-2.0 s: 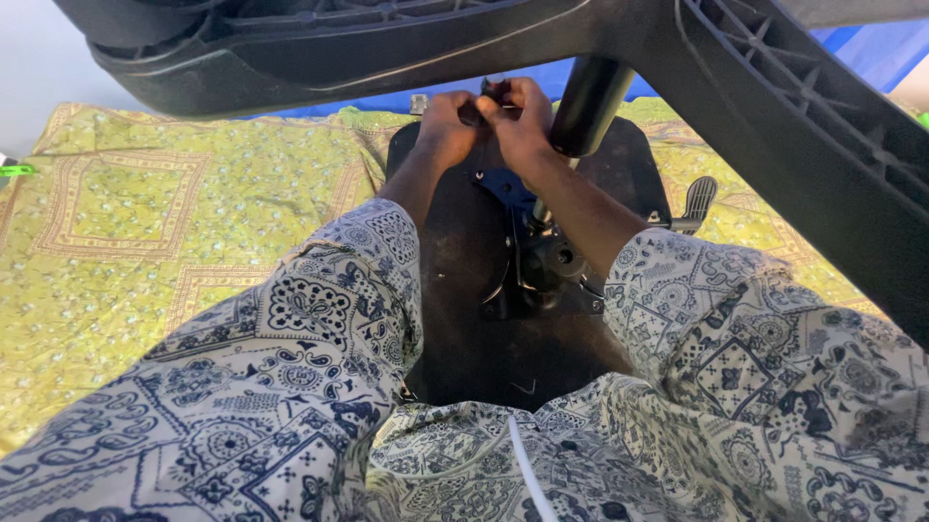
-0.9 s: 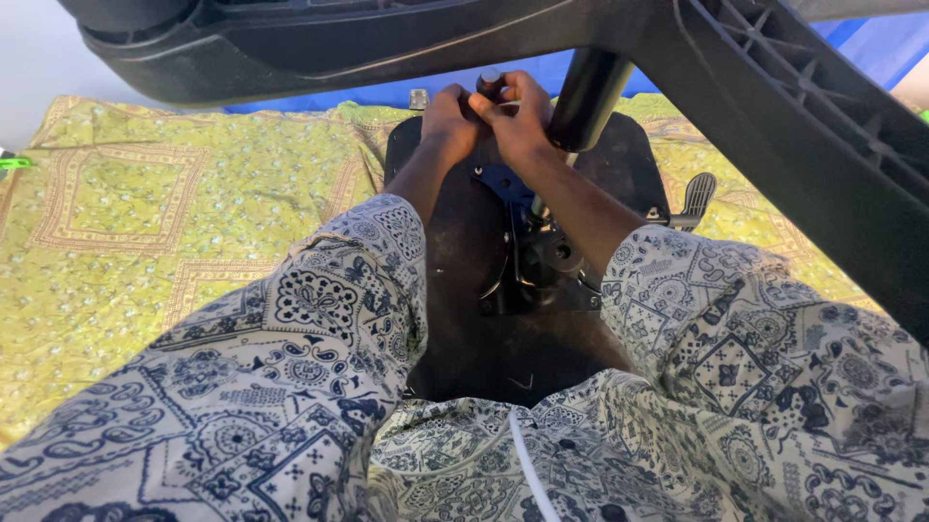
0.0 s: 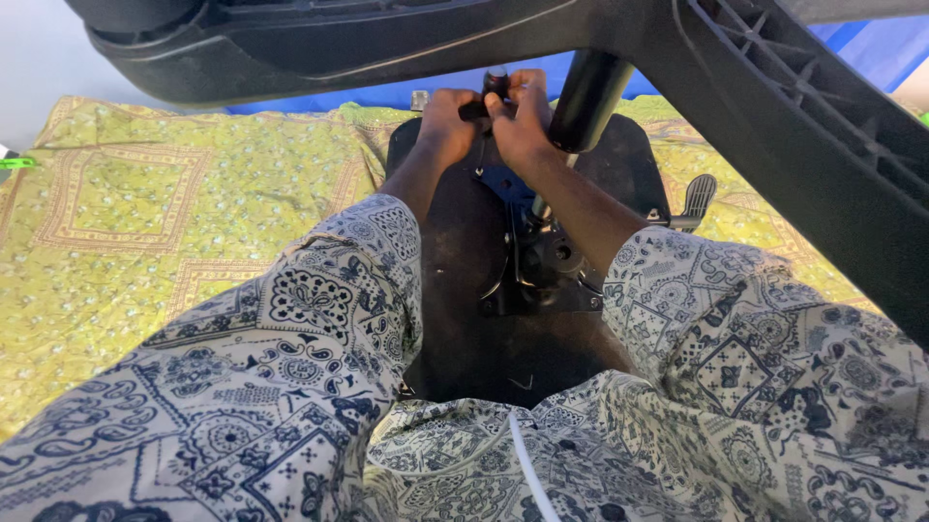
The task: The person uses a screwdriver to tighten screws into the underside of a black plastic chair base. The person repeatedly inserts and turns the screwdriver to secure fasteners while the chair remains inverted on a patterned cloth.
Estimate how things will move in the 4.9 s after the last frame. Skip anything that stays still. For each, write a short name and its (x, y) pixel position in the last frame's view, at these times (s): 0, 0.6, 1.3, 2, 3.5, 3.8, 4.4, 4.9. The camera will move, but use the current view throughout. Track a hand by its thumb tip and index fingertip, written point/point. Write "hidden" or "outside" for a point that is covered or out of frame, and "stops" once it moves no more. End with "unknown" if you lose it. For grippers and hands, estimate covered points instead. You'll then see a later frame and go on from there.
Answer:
right hand: (491, 99)/(512, 81) (485, 98)/(507, 79) (493, 97)/(497, 82) (491, 98)/(502, 79) (473, 100)/(486, 85) (477, 96)/(497, 78) (479, 105)/(501, 81) (475, 103)/(495, 84)

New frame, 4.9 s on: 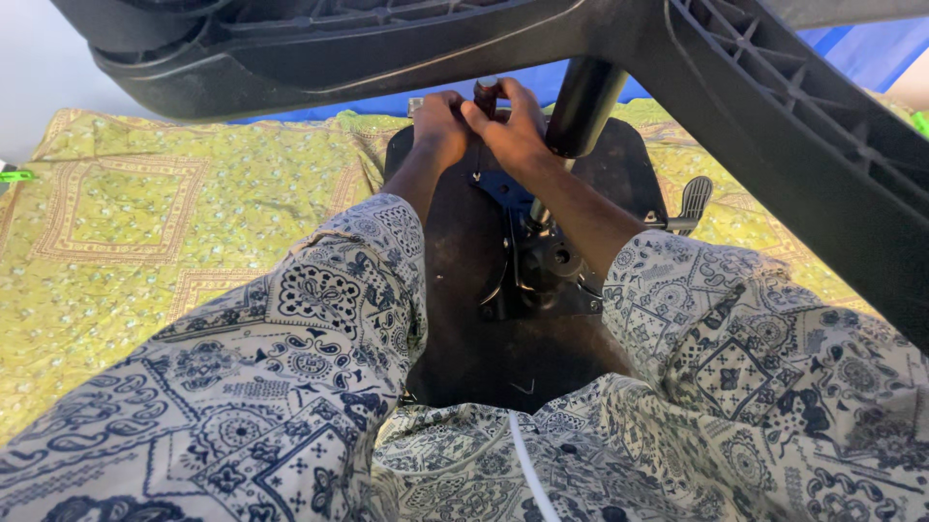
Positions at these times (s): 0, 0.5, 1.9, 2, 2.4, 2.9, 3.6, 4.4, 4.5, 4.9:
right hand: (469, 109)/(488, 89) (491, 95)/(504, 76) (478, 99)/(493, 81) (470, 102)/(494, 87) (481, 99)/(498, 74) (467, 108)/(498, 86) (478, 100)/(506, 81) (488, 100)/(498, 77) (489, 99)/(501, 74) (479, 99)/(507, 76)

